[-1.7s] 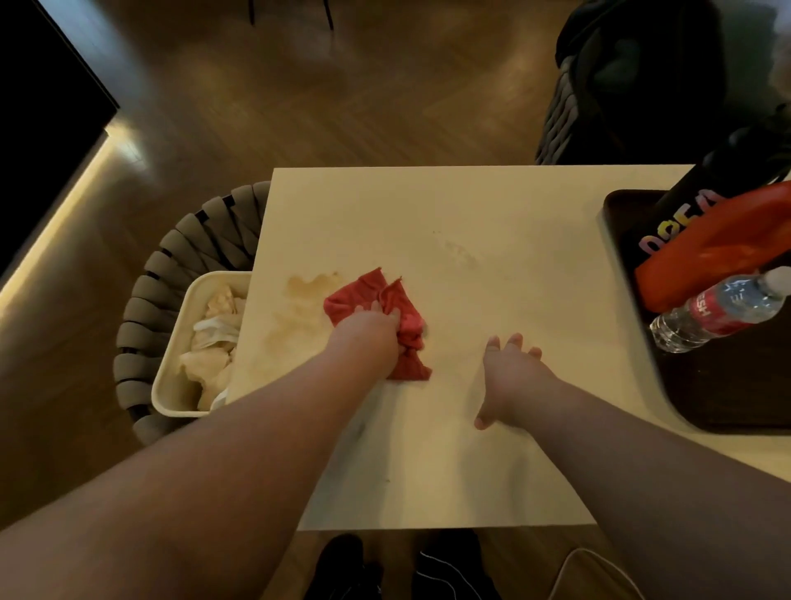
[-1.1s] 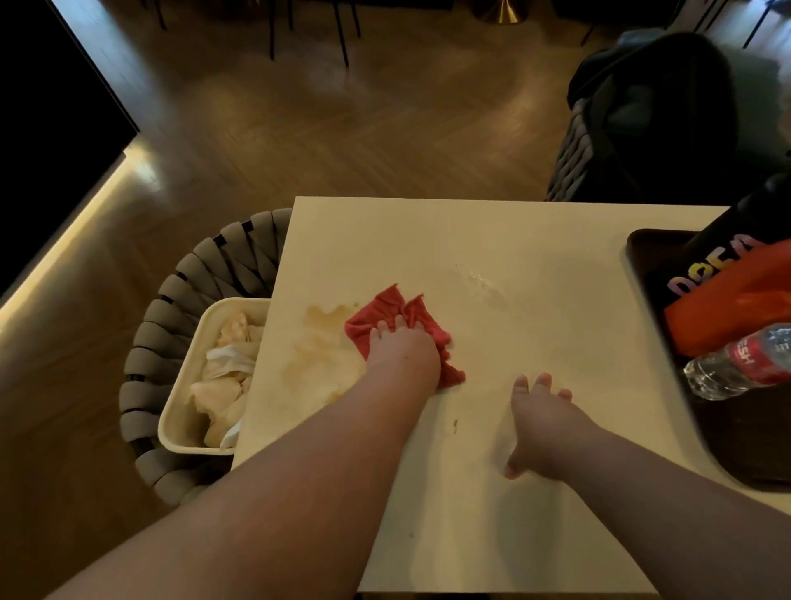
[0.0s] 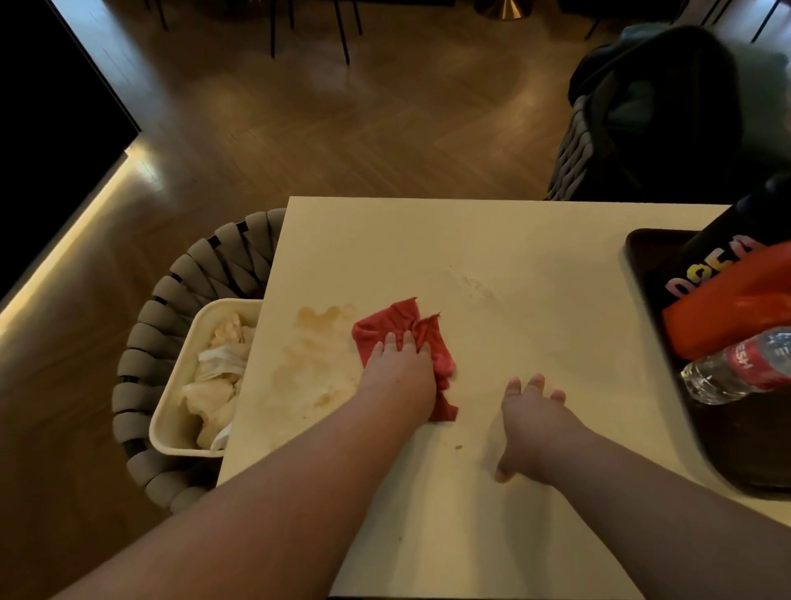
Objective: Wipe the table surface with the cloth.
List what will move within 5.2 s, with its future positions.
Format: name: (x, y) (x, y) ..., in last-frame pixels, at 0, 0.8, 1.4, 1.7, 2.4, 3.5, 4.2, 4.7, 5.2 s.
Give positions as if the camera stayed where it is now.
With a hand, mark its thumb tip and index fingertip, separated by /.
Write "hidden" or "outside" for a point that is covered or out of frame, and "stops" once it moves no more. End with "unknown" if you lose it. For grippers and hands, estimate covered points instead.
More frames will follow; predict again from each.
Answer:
red cloth: (403, 341) (415, 398) (408, 398) (404, 358) (393, 366) (344, 339) (356, 353) (360, 318) (321, 313)
left hand: (425, 390)/(424, 332) (427, 446)/(441, 391) (432, 449)/(430, 387) (431, 407)/(418, 347) (339, 459)/(341, 422) (290, 452)/(294, 406) (353, 401)/(356, 365) (372, 367)/(382, 314) (326, 344)/(316, 325)
right hand: (497, 473)/(515, 374) (497, 477)/(518, 372) (497, 475)/(518, 371) (497, 470)/(514, 372) (402, 406)/(397, 352) (361, 350)/(366, 339) (393, 349)/(387, 330) (414, 359)/(415, 307) (415, 357)/(394, 318)

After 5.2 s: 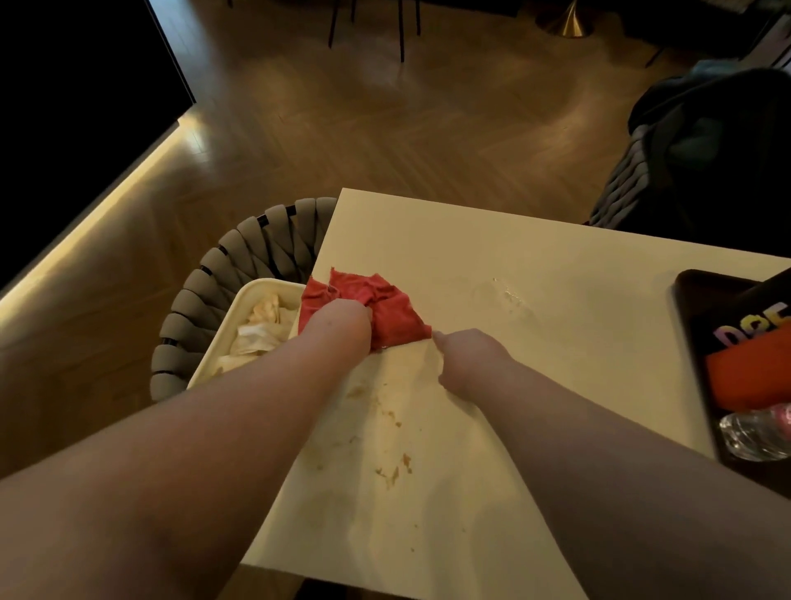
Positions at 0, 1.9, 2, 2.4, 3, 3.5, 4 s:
red cloth: (363, 307) hidden (498, 331) (475, 311) (448, 317) (397, 306) (417, 274)
left hand: (365, 337)/(356, 317) (421, 331)/(433, 320) (407, 340)/(416, 322) (462, 329)/(467, 307) (381, 333)/(382, 300) (342, 341)/(343, 305) (311, 334)/(313, 299)

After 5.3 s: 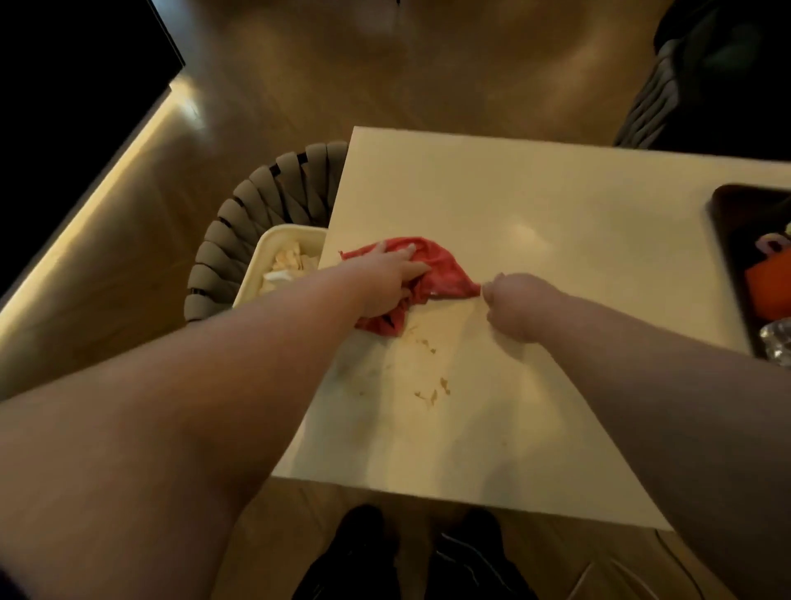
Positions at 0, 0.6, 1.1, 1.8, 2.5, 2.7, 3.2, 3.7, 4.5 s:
red cloth: (408, 277) (356, 319) (373, 286) (356, 381) (403, 400) (424, 416) (441, 419) (432, 413) (422, 384)
left hand: (400, 285)/(431, 261) (343, 338)/(354, 299) (361, 297)/(380, 266) (328, 442)/(354, 357) (440, 482)/(429, 477) (446, 400)/(417, 412) (406, 446)/(402, 436) (407, 439)/(404, 432) (420, 457)/(420, 413)
right hand: (497, 299)/(496, 296) (500, 307)/(496, 287) (494, 299)/(498, 300) (500, 296)/(497, 287) (494, 358)/(490, 336) (477, 452)/(460, 429) (433, 480)/(449, 421) (445, 429)/(442, 419) (430, 395)/(424, 328)

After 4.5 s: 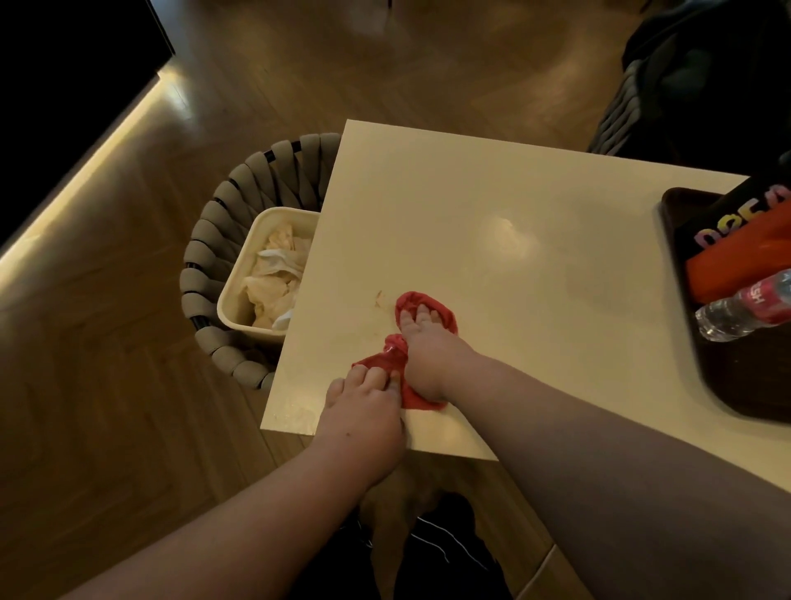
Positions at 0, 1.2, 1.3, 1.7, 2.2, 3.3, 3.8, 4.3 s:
red cloth: (404, 350) (379, 325) (381, 334) (404, 363) (412, 331) (463, 370) (509, 306) (378, 269)
left hand: (401, 411)/(402, 377) (379, 393)/(381, 354) (375, 391)/(378, 360) (390, 394)/(383, 336) (392, 390)/(387, 328) (466, 416)/(485, 364) (513, 321)/(516, 293) (382, 282)/(377, 259)
right hand: (411, 360)/(407, 302) (389, 350)/(365, 298) (387, 356)/(370, 311) (414, 401)/(413, 324) (435, 333)/(435, 281) (511, 381)/(539, 339) (558, 397)/(582, 358) (521, 379)/(530, 341)

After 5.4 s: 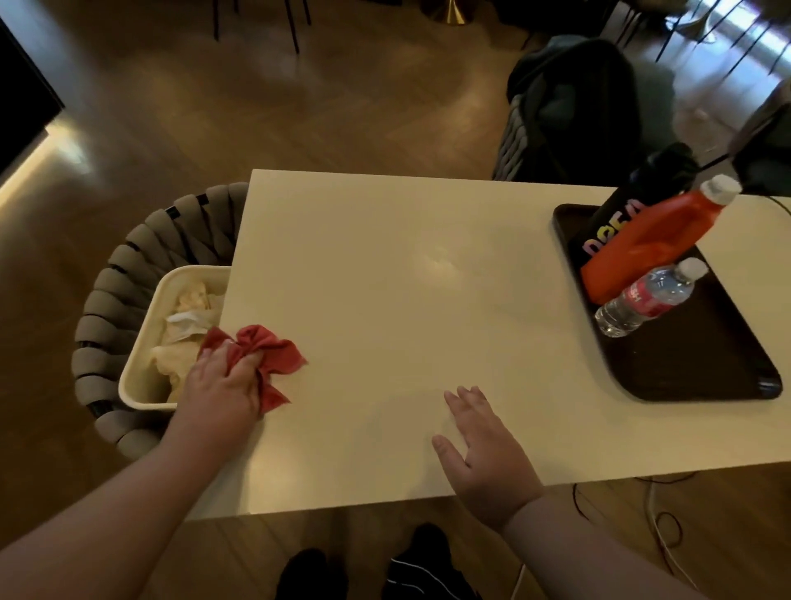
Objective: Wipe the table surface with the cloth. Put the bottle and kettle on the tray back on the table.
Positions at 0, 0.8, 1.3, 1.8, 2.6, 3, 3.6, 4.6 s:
red cloth: (255, 361) (488, 398) (649, 377) (673, 365) (697, 367) stops
clear water bottle with red label: (648, 298) (648, 298) (648, 298) (648, 298) (653, 299) (601, 280) (470, 262) (455, 202)
left hand: (261, 384)/(253, 356) (509, 426)/(504, 373) (714, 407)/(720, 347) (734, 363)/(731, 329) (665, 290)/(654, 279) (617, 290)/(600, 256) (471, 263)/(464, 240) (476, 297)/(451, 285)
right hand: (437, 431)/(447, 384) (481, 464)/(511, 376) (708, 402)/(704, 376) (753, 362)/(754, 353) (661, 298)/(667, 285) (604, 290)/(612, 268) (466, 263)/(476, 250) (527, 295)/(543, 274)

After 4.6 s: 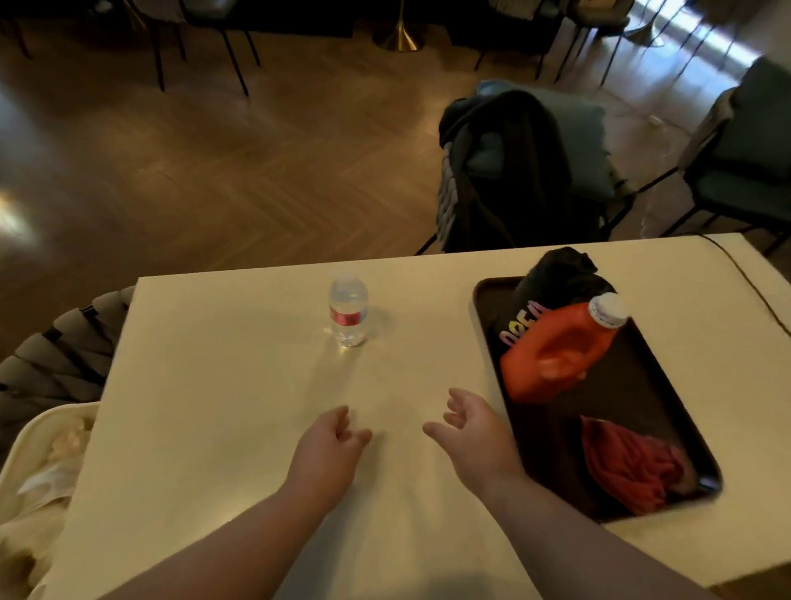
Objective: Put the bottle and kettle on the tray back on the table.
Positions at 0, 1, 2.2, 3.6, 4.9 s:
orange jug with white cap: (559, 350) (563, 344) (291, 381) (278, 300) (278, 300)
black flask with colorful lettering: (544, 297) (544, 297) (544, 297) (544, 297) (464, 328)
left hand: (368, 432)/(347, 409) (559, 343)/(540, 310) (277, 396)/(269, 363) (323, 405)/(311, 372) (468, 343)/(419, 278)
right hand: (423, 426)/(448, 388) (541, 362)/(561, 353) (274, 415)/(289, 380) (388, 376)/(424, 350) (448, 349)/(464, 327)

